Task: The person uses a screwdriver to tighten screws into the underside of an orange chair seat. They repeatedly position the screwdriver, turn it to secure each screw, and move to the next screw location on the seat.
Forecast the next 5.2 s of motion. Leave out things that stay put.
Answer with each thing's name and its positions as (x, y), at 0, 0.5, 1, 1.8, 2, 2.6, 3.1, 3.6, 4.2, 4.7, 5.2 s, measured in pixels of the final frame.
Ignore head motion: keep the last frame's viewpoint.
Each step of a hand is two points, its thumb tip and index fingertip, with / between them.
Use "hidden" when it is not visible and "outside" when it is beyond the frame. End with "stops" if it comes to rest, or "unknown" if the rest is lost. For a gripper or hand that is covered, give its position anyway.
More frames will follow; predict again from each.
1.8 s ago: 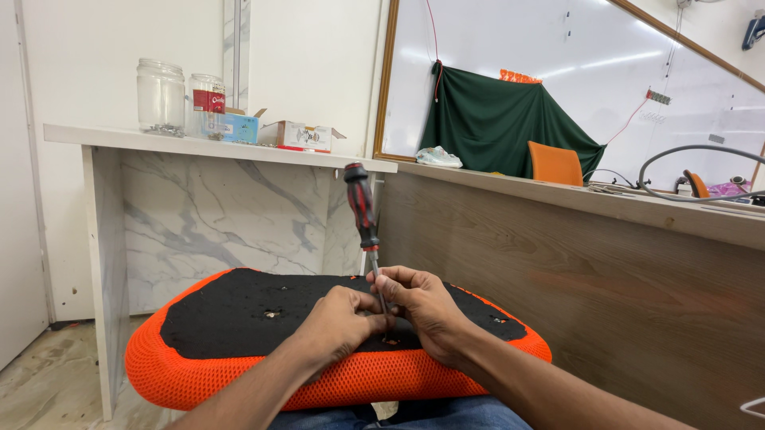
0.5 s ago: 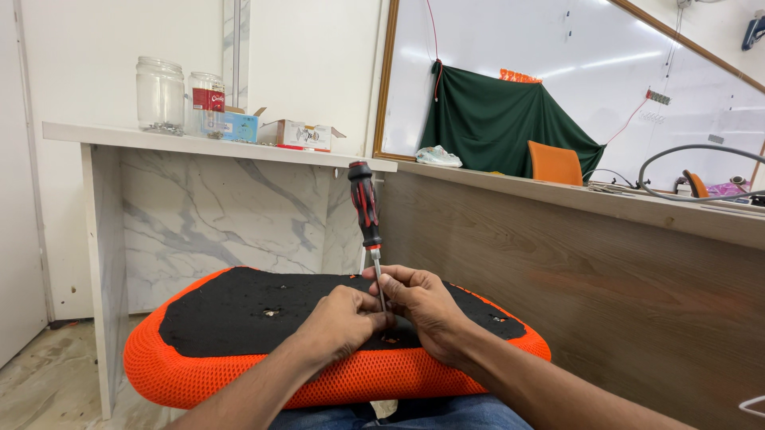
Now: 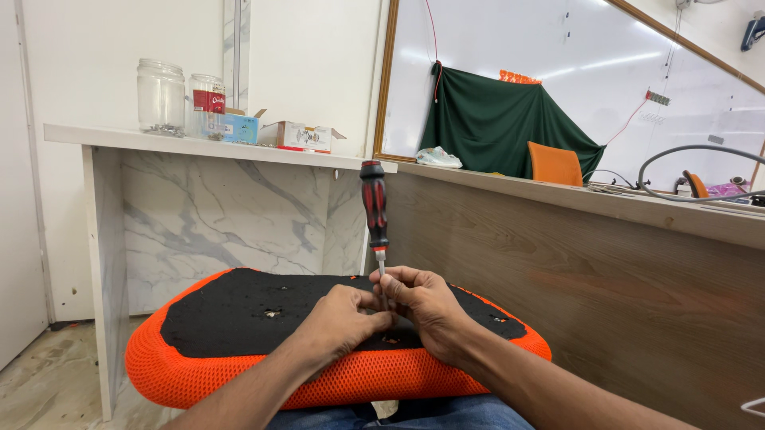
left hand: (395, 322)/(386, 323) (393, 327)/(379, 327) (397, 326)/(384, 327) (394, 325)/(385, 323) (389, 328)/(388, 328) (391, 325)/(384, 322) (388, 331)/(382, 331) (389, 329)/(383, 325) (392, 320)/(386, 321) (385, 330)/(381, 332) (385, 335)/(383, 334)

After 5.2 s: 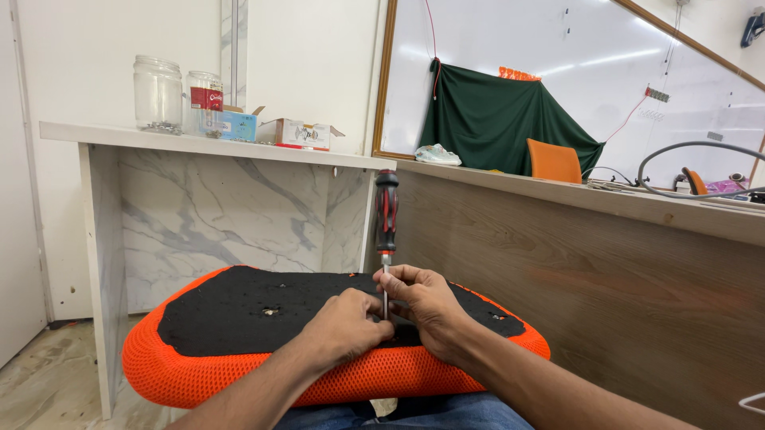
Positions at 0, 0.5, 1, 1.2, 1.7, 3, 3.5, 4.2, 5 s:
red and black screwdriver: (386, 242) (386, 243) (391, 244) (390, 244) (391, 243) (426, 245) (518, 271) (475, 299) (495, 296)
orange chair seat with black underside: (327, 326) (327, 326) (327, 326) (327, 326) (327, 326) (327, 326) (334, 324) (294, 328) (299, 328)
left hand: (385, 334)/(383, 334) (387, 335)/(382, 329) (390, 330)/(383, 329) (394, 326)/(387, 325) (394, 326)/(387, 334) (393, 319)/(385, 320) (413, 406)/(390, 338) (275, 404)/(312, 332) (458, 381)/(449, 361)
right hand: (381, 276)/(378, 281) (380, 276)/(378, 284) (376, 282)/(379, 286) (375, 277)/(377, 287) (384, 274)/(378, 286) (418, 263)/(414, 272) (493, 295)/(511, 297) (457, 325)/(479, 340) (461, 310)/(470, 317)

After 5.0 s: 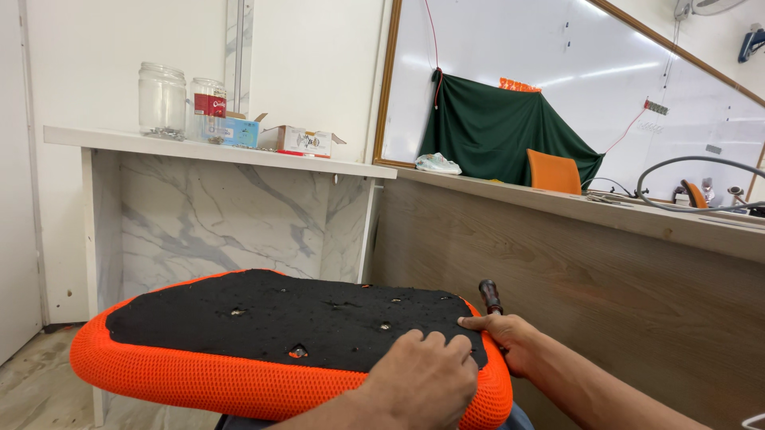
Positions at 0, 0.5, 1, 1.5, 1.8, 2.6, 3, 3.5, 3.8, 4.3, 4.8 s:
red and black screwdriver: (495, 308) (501, 291) (439, 253) (467, 261) (451, 258) (460, 258) (459, 259) (455, 266) (441, 265) (442, 267) (446, 260)
left hand: (455, 395)/(447, 374) (431, 408)/(430, 375) (398, 311)/(418, 314) (402, 310)/(418, 312) (430, 330)/(434, 328) (433, 347)/(436, 345) (450, 362)/(447, 358) (455, 361)/(439, 359) (448, 358)/(432, 340) (454, 356)/(442, 349) (453, 356)/(448, 353)
right hand: (460, 321)/(470, 328) (490, 300)/(491, 334) (437, 262)/(418, 264) (460, 296)/(455, 261) (455, 275)/(438, 269) (462, 263)/(439, 268) (464, 262)/(442, 276) (438, 283)/(425, 275) (435, 290)/(419, 288) (445, 294)/(428, 307) (451, 295)/(440, 297)

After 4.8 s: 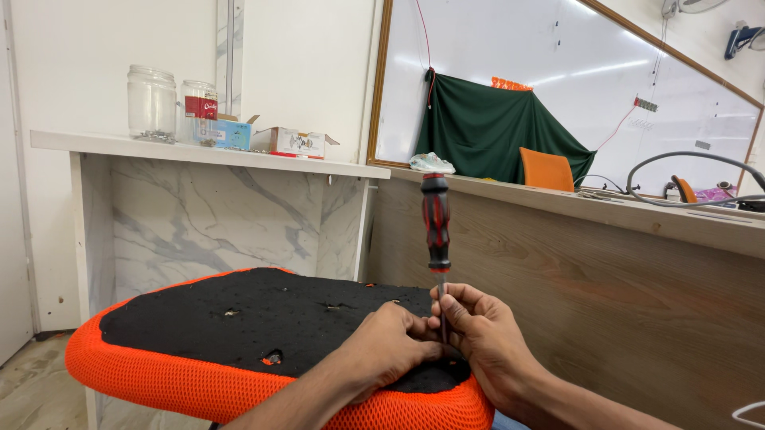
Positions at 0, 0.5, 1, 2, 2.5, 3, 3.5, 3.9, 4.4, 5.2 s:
red and black screwdriver: (439, 259) (438, 259) (436, 260) (445, 259) (449, 257) (457, 257) (459, 257) (451, 256) (450, 254) (443, 253)
right hand: (444, 295)/(433, 297) (446, 295)/(436, 297) (444, 294)/(437, 298) (441, 294)/(439, 299) (442, 298)/(437, 294) (447, 297)/(441, 298) (449, 294)/(441, 297) (448, 293)/(439, 302) (446, 294)/(448, 297) (449, 292)/(435, 300)

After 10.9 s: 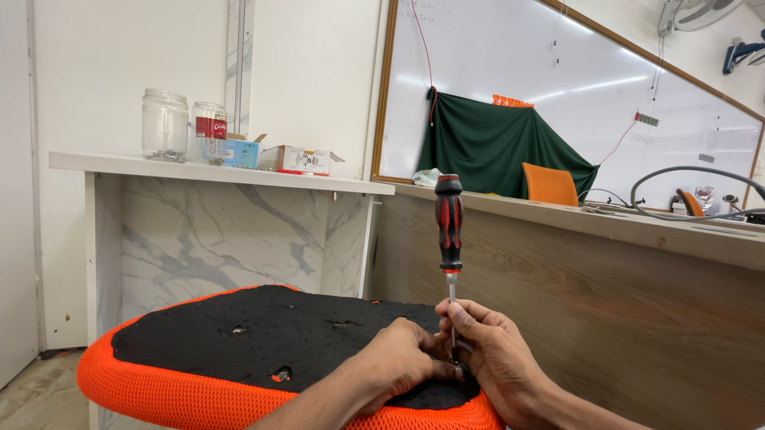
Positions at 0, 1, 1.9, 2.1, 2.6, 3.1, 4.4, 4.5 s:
red and black screwdriver: (451, 262) (451, 260) (470, 261) (458, 261) (449, 260) (450, 263) (460, 258) (457, 258)

